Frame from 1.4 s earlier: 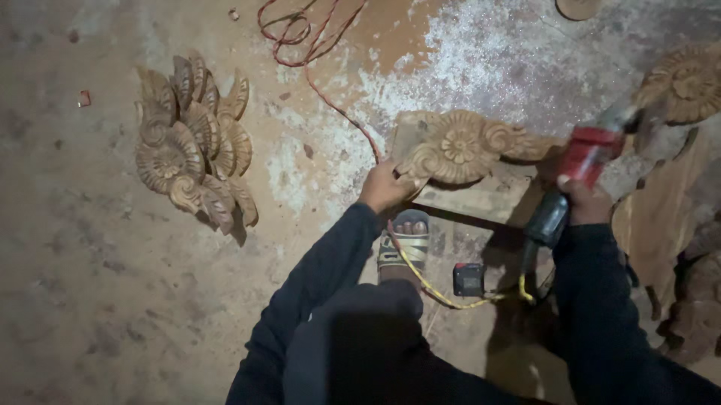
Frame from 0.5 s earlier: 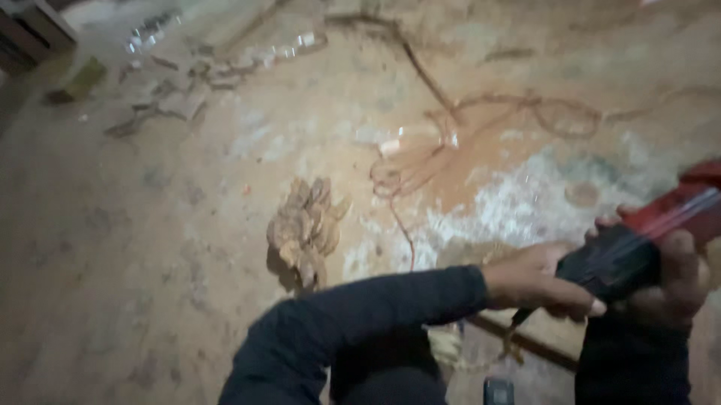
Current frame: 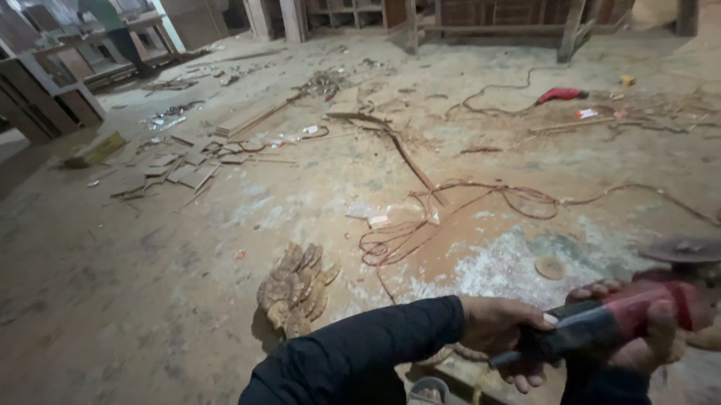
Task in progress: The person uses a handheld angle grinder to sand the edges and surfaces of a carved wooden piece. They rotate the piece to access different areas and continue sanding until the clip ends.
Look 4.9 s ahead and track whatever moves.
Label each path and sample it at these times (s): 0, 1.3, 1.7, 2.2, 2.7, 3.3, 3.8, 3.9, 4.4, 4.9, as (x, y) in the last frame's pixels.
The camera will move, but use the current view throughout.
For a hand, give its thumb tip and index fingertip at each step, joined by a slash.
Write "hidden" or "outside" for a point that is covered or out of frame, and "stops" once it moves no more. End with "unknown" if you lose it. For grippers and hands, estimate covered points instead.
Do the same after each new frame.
red angle grinder: (631, 313) (665, 382) (640, 385) (627, 384) (620, 379) (592, 384) (562, 380) (555, 378) (528, 382) (511, 381)
carved wooden floral piece: (467, 296) (467, 296) (481, 314) (480, 295) (436, 289) (426, 284) (405, 284) (416, 285) (446, 289) (446, 288)
left hand: (546, 323)/(552, 365) outside (432, 380)/(431, 387) (430, 357)/(428, 357) (369, 287)/(371, 278) (392, 294)/(389, 288) (378, 300)/(368, 304) (392, 313)/(383, 315) (407, 333)/(399, 333) (413, 343)/(404, 340)
right hand: (665, 317)/(623, 298) (643, 363)/(655, 364) (610, 385)/(625, 373) (595, 385)/(611, 372) (589, 383)/(607, 368) (560, 390)/(580, 371) (543, 384)/(557, 365) (532, 385)/(555, 365) (507, 398)/(539, 370) (495, 402)/(531, 369)

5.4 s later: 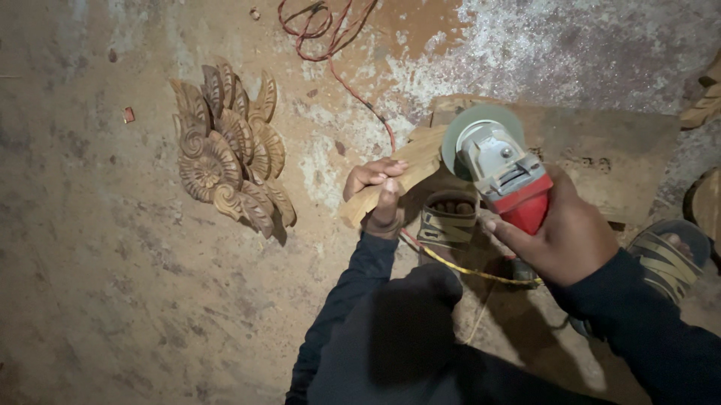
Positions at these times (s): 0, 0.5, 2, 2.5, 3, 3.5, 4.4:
red angle grinder: (516, 194) (513, 191) (518, 194) (510, 193) (523, 195) (541, 194) (606, 162)
carved wooden floral piece: (413, 162) (414, 163) (417, 161) (416, 162) (417, 162) (420, 161) (410, 139)
left hand: (390, 185)/(379, 180) (393, 187)/(382, 182) (392, 186)/(380, 181) (392, 187)/(381, 183) (394, 187)/(381, 182) (393, 186)/(381, 181) (328, 168)/(350, 149)
right hand: (493, 226)/(544, 166) (488, 225)/(541, 168) (493, 227)/(544, 171) (483, 228)/(539, 170) (498, 226)/(543, 172) (525, 211)/(539, 189) (586, 181)/(588, 168)

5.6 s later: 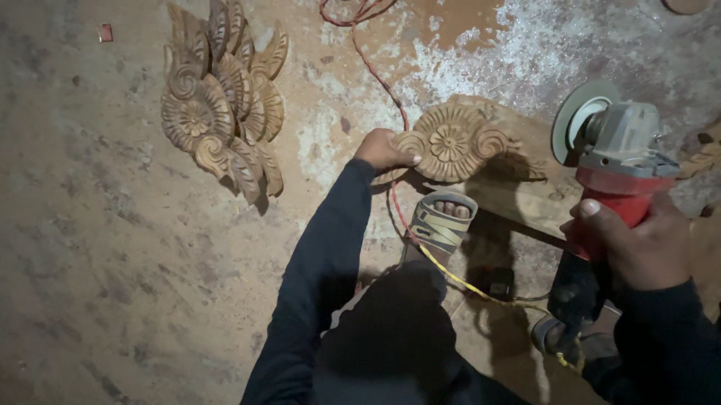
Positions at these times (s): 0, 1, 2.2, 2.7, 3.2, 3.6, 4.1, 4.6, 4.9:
red angle grinder: (614, 194) (606, 204) (569, 215) (585, 209) (591, 208) (529, 222) (561, 214) (580, 207) (594, 201)
carved wooden floral piece: (451, 143) (461, 144) (471, 145) (468, 147) (466, 147) (460, 147) (463, 148) (462, 149) (459, 153)
left hand: (417, 160)/(409, 148) (450, 159)/(426, 150) (444, 171)/(434, 155) (447, 171)/(427, 153) (448, 172)/(426, 156) (446, 172)/(425, 157) (435, 174)/(423, 155) (428, 173)/(416, 158) (425, 180)/(408, 164)
right hand: (591, 206)/(603, 184) (569, 242)/(623, 192) (539, 250)/(598, 201) (562, 235)/(589, 215) (556, 242)/(611, 194) (510, 256)/(576, 197) (535, 250)/(574, 204) (562, 225)/(579, 204) (567, 227)/(597, 199)

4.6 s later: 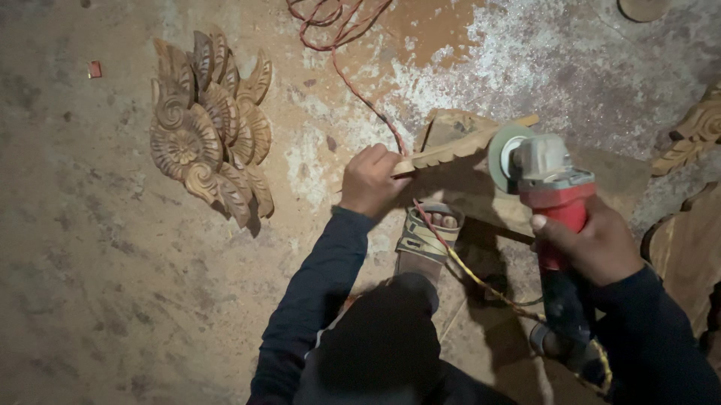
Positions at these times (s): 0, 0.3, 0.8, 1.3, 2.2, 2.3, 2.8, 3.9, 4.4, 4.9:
red angle grinder: (554, 202) (567, 196) (493, 220) (502, 220) (544, 196) (524, 203) (470, 218) (568, 191) (527, 188) (512, 192)
carved wooden floral piece: (442, 153) (439, 157) (432, 166) (432, 166) (431, 172) (431, 171) (425, 178) (437, 168) (435, 173) (433, 175)
left hand: (411, 177)/(398, 163) (408, 184)/(391, 170) (411, 185)/(392, 171) (408, 188)/(393, 172) (392, 191)/(377, 183) (395, 194)/(379, 182) (396, 200)/(377, 190) (422, 184)/(412, 164) (422, 189)/(411, 177) (424, 190)/(411, 177)
right hand: (539, 220)/(554, 200) (543, 222)/(569, 194) (480, 257)/(523, 198) (484, 253)/(532, 199) (523, 219)/(546, 195) (507, 228)/(531, 193) (455, 253)/(493, 204) (544, 204)/(570, 185) (509, 216)/(550, 174) (500, 223)/(539, 183)

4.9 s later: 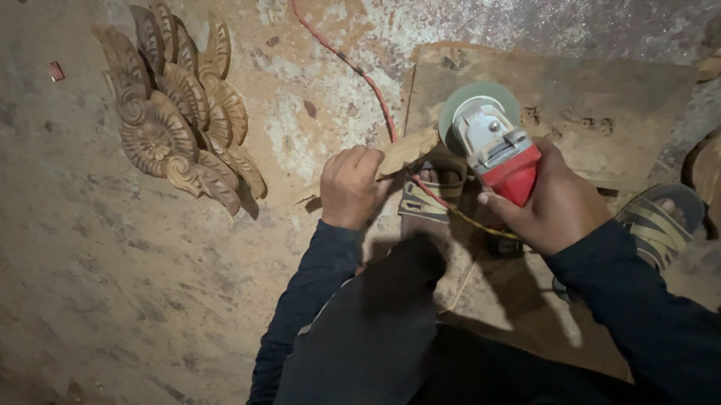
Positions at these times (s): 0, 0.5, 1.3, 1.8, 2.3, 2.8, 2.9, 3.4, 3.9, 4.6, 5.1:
red angle grinder: (502, 160) (497, 162) (528, 158) (509, 158) (494, 165) (506, 161) (512, 161) (527, 151) (472, 173) (489, 164) (505, 158)
carved wooden floral piece: (406, 152) (402, 152) (403, 151) (400, 150) (398, 153) (397, 153) (397, 153) (397, 151) (393, 152) stops
left hand: (399, 170)/(379, 159) (402, 167)/(379, 161) (393, 167)/(374, 164) (387, 173)/(371, 161) (397, 169)/(374, 164) (399, 172)/(372, 163) (396, 172)/(372, 162) (368, 174)/(353, 167) stops
right hand: (490, 201)/(537, 143) (486, 201)/(537, 139) (508, 185)/(530, 164) (496, 200)/(541, 143) (483, 204)/(536, 143) (489, 199)/(525, 150) (490, 195)/(519, 153) (509, 181)/(533, 154) (459, 210)/(488, 167) (476, 198)/(506, 158) (494, 195)/(536, 146)

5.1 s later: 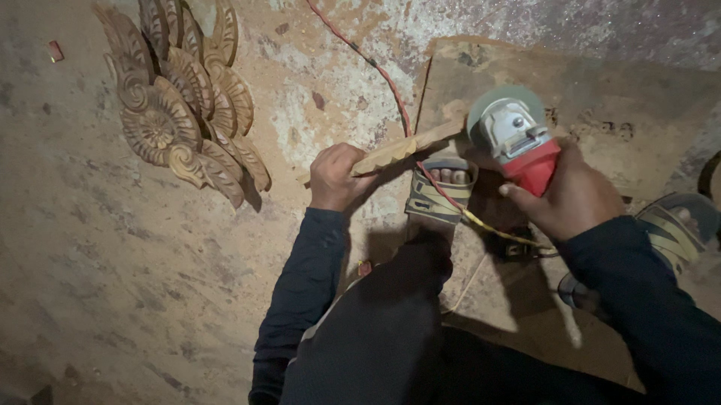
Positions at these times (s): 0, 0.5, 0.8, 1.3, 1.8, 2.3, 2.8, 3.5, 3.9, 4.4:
red angle grinder: (525, 155) (496, 169) (488, 171) (512, 162) (565, 138) (570, 139) (520, 143) (515, 144) (532, 140) (580, 130)
carved wooden floral piece: (403, 147) (403, 148) (402, 148) (403, 146) (413, 140) (428, 133) (438, 133) stops
left hand: (378, 167)/(362, 161) (378, 170)/(364, 160) (379, 167)/(364, 160) (379, 165)/(364, 158) (379, 160)/(364, 155) (402, 156)/(392, 144) stops
right hand: (512, 194)/(558, 145) (479, 208)/(515, 164) (473, 209)/(511, 163) (496, 198)/(535, 151) (538, 173)/(587, 139) (540, 170)/(587, 130) (506, 179)/(548, 134) (502, 181)/(543, 134) (521, 180)/(570, 128) (558, 173)/(620, 123)

